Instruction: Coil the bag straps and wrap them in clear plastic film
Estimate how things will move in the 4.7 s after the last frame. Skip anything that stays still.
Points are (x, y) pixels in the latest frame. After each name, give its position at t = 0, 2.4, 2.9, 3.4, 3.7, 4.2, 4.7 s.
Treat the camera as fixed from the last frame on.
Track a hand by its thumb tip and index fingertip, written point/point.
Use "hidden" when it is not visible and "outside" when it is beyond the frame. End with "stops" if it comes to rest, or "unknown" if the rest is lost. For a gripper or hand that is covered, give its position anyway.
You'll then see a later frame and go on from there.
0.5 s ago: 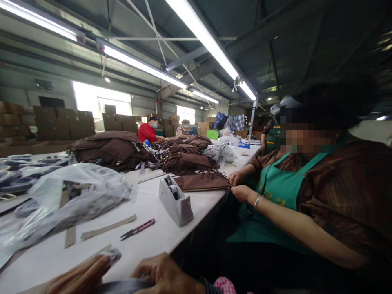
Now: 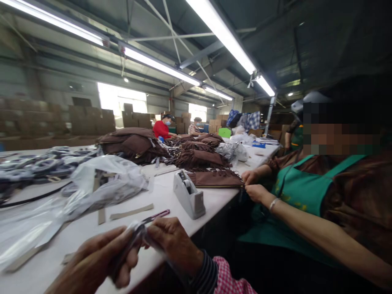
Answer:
bag strap in clear film: (132, 241) (113, 250) (112, 228) (113, 274) (81, 276) (82, 236) (79, 250)

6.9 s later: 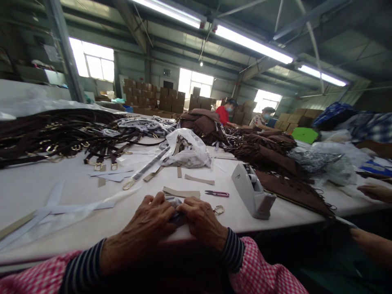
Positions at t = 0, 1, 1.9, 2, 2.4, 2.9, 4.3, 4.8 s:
bag strap in clear film: (175, 211) (136, 185) (166, 187) (169, 187) (185, 194) (194, 208) stops
beige paper strip: hidden (176, 187) (180, 193) (183, 193) (192, 196) hidden hidden hidden
left hand: (171, 222)/(176, 215) (140, 173)/(141, 183) unknown
right hand: (190, 218)/(176, 215) (185, 192)/(184, 195) (194, 205)/(189, 202) (195, 206)/(189, 203) (194, 208)/(186, 207) (196, 223)/(193, 231) (192, 212)/(193, 217) (196, 207)/(196, 210)

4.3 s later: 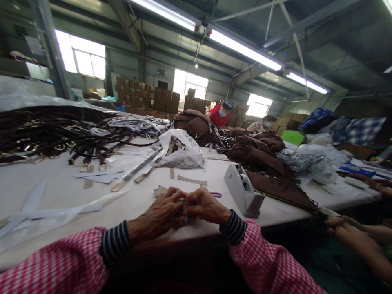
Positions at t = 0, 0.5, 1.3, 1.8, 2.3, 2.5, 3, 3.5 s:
bag strap in clear film: (182, 210) (184, 210) (181, 202) (184, 191) (184, 189) (181, 186) (179, 183) (179, 182)
beige paper strip: hidden hidden (186, 195) (187, 192) (186, 191) (183, 188) (182, 183) (181, 181)
piece of clear tape: hidden hidden hidden hidden (255, 188) (261, 184) (263, 217) (185, 182)
left hand: (187, 222)/(192, 218) (186, 216)/(186, 217) (188, 194)/(184, 201) (186, 195)/(183, 194) (186, 195)/(183, 195) (182, 191)/(179, 191) (182, 185)/(179, 190) (182, 184)/(180, 189)
right hand: (184, 213)/(184, 218) (188, 208)/(188, 211) (197, 210)/(185, 186) (263, 183)/(263, 190) (257, 188)/(261, 193) (266, 189)/(270, 194) (255, 210)/(265, 223) (184, 179)/(189, 189)

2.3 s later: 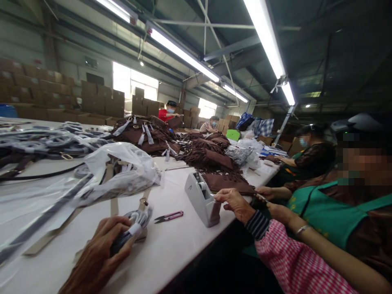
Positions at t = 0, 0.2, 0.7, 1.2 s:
bag strap in clear film: (132, 228) (127, 225) (123, 225) (121, 225)
beige paper strip: (135, 229) (130, 227) (128, 222) (124, 222)
piece of clear tape: (213, 195) (217, 191) (222, 223) (130, 222)
left hand: (135, 238)/(132, 235) (129, 234)/(127, 232) (127, 227)/(124, 233) (126, 225)/(124, 233)
right hand: (214, 195)/(218, 198) (221, 195)/(224, 198) (215, 220)/(224, 228) (127, 220)/(138, 228)

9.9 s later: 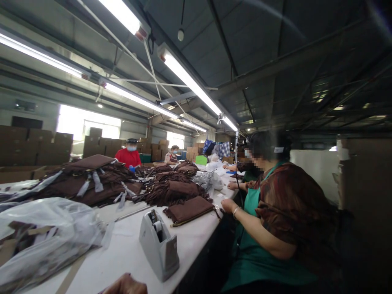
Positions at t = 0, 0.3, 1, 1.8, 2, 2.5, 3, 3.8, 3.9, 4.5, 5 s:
bag strap in clear film: hidden outside outside outside outside outside outside outside outside (44, 268) outside

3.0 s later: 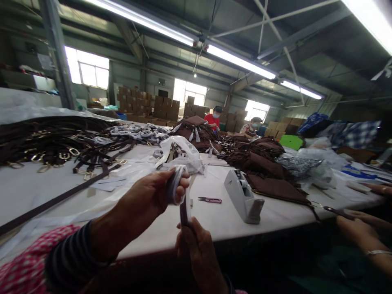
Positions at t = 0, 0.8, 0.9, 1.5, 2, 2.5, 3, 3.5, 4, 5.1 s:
bag strap in clear film: (177, 185) (184, 215) (187, 195) (201, 168) (178, 204) (179, 220) (174, 221) (176, 222) (164, 221) (171, 207)
left hand: (178, 172)/(188, 178) (186, 203)/(185, 231) (188, 175)/(195, 199) (208, 175)/(207, 179) (183, 223)/(177, 215) (184, 235)/(178, 228) (178, 236)/(174, 227) (170, 232)/(171, 235) (159, 233)/(166, 225) (161, 215)/(165, 221)
right hand: (185, 222)/(178, 230) (207, 199)/(206, 208) (199, 202)/(194, 214) (191, 214)/(183, 220) (197, 225)/(197, 209) (190, 222)/(180, 213) (185, 225)/(174, 220) (188, 225)/(175, 221) (173, 225)/(170, 218) (179, 207)/(176, 191)

